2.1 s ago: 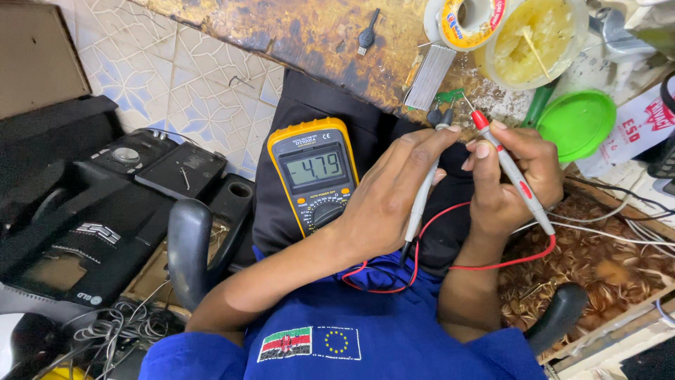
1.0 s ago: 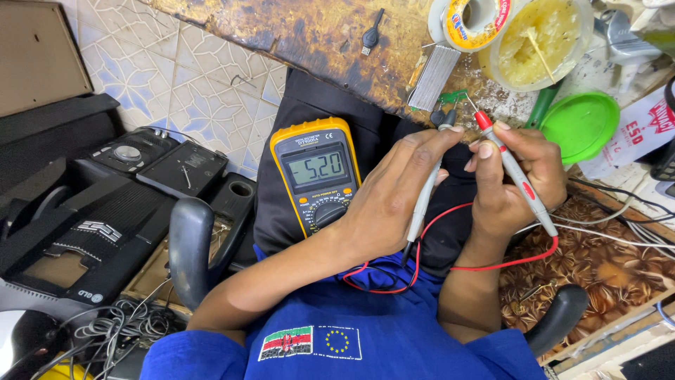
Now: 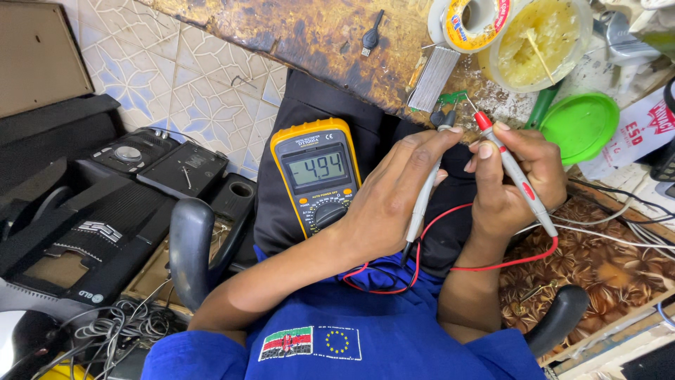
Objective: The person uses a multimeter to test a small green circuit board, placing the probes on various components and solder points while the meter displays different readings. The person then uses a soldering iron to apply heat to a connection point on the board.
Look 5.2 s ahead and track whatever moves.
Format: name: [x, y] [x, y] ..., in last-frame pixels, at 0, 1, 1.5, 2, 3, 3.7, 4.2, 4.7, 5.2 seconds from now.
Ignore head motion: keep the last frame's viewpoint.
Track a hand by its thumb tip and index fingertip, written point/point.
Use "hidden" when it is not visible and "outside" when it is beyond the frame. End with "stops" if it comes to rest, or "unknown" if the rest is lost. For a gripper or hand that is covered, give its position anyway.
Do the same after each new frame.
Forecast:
left hand: [440, 179]/[456, 136] [438, 177]/[456, 136] [437, 177]/[455, 136] [437, 177]/[455, 136] [436, 177]/[454, 136] [438, 176]/[454, 137] [437, 178]/[453, 136] [438, 175]/[455, 135] [441, 165]/[454, 128]
right hand: [491, 141]/[502, 133] [490, 141]/[503, 134] [490, 140]/[503, 133] [490, 140]/[501, 135] [489, 141]/[502, 134] [490, 141]/[501, 136] [489, 140]/[501, 135] [491, 140]/[503, 134] [489, 130]/[503, 120]

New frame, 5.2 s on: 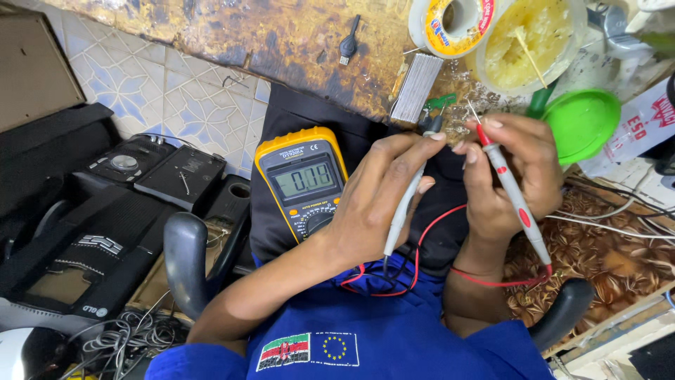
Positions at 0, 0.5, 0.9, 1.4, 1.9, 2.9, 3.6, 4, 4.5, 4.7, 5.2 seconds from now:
right hand: [477, 140]/[491, 128] [461, 119]/[475, 128] stops

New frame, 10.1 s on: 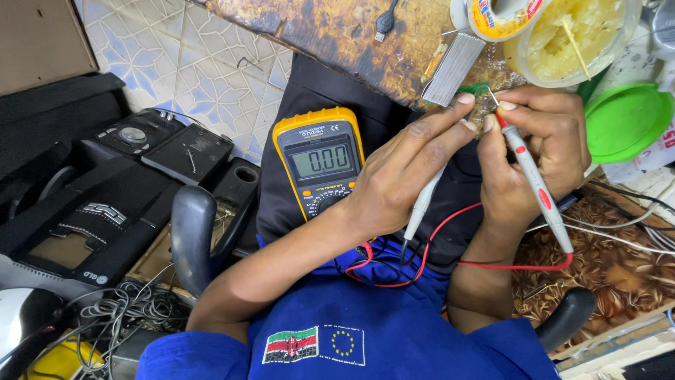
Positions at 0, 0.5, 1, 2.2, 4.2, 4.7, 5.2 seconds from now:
grey test probe with red tip: [532, 175] [532, 175] [565, 230] [475, 229] hidden hidden outside
grey test probe with black tip: [432, 182] [433, 182] [412, 224] [445, 149] [469, 274] [425, 263] [402, 254]
left hand: [443, 162]/[473, 125] [444, 160]/[474, 125] [432, 196]/[453, 172] [418, 153]/[478, 115] [497, 257]/[494, 225] [461, 263]/[461, 214] [438, 251]/[443, 201]
right hand: [493, 105]/[507, 113] [492, 105]/[503, 115] [553, 176]/[516, 158] [488, 237]/[494, 226] unknown

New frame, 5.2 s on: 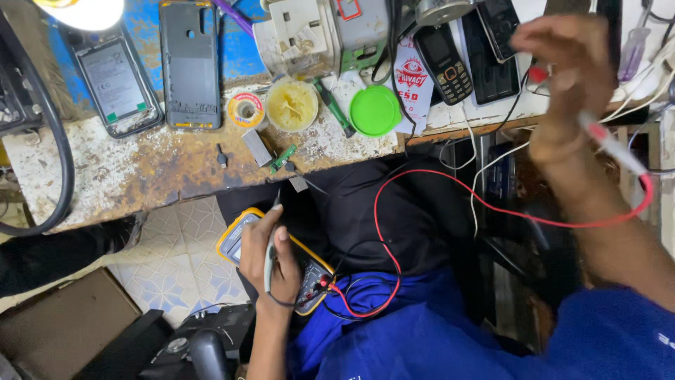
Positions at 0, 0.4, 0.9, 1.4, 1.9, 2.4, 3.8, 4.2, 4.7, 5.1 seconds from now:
grey test probe with red tip: [597, 132] [401, 191] [339, 166] [329, 163] [330, 155] stops
grey test probe with black tip: [270, 251] [265, 235] [286, 214] [291, 208] stops
small green circuit board: [283, 158] [283, 158] [283, 158] [286, 155] [292, 151] stops
left hand: [280, 234]/[280, 210] [267, 212]/[254, 182] [293, 194]/[275, 170] [298, 185]/[280, 161] stops
right hand: [578, 82]/[520, 40] [353, 175]/[341, 164] [302, 160]/[303, 149] [295, 157]/[281, 146] [293, 154]/[287, 146] stops

